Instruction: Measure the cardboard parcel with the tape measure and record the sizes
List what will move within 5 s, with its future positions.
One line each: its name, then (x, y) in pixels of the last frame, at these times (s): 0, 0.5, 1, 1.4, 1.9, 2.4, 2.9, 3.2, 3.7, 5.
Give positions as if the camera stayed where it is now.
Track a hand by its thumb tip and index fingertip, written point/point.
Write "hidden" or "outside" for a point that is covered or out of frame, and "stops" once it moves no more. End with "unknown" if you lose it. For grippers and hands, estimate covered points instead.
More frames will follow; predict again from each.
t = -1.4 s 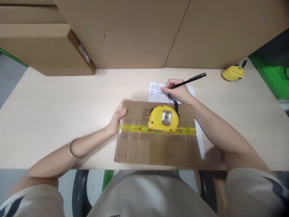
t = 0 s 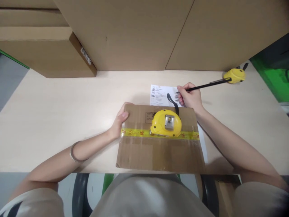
black pen: (205, 86) (192, 91) (190, 90) (191, 89) (192, 88) (190, 88) (189, 87) (189, 86) (189, 87) (191, 88)
right hand: (173, 84)/(183, 91) (165, 90)/(173, 91) (163, 91)/(172, 93) (165, 91)/(173, 92) (163, 91)/(173, 92) (163, 92)/(172, 93) (161, 93)/(171, 94) (161, 95)/(172, 94) (161, 94)/(172, 95) (163, 91)/(172, 93)

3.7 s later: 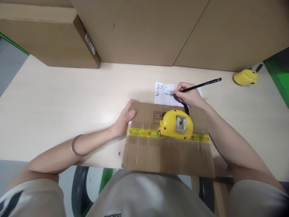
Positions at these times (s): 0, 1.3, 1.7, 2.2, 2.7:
black pen: (198, 86) (200, 87) (197, 88) (197, 85) (175, 91)
right hand: (166, 92)/(178, 93) (169, 89)/(178, 91) (167, 91)/(177, 93) (170, 95)/(178, 95) (180, 97)/(188, 101)

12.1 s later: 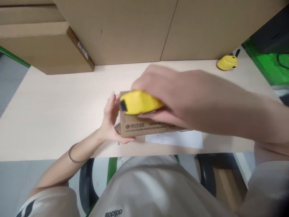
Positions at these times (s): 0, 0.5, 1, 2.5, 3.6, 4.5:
taped brown cardboard parcel: (156, 119) hidden hidden (156, 125) stops
yellow tape measure with strap: (141, 102) (175, 118) (167, 110) stops
black pen: hidden (169, 83) (171, 83) (188, 80) (187, 78) (186, 76)
right hand: (143, 111)/(131, 93) (171, 120)/(163, 104) (174, 83)/(178, 86) (161, 87)/(171, 86) (161, 91)/(170, 90) (162, 92)/(171, 90)

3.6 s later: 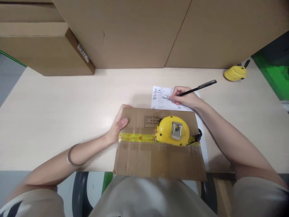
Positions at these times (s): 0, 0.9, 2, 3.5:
black pen: (194, 90) (194, 88) (195, 91) (182, 80)
right hand: (165, 100)/(174, 99) (165, 102)/(175, 99) (166, 97)/(174, 97) (170, 97)/(184, 100)

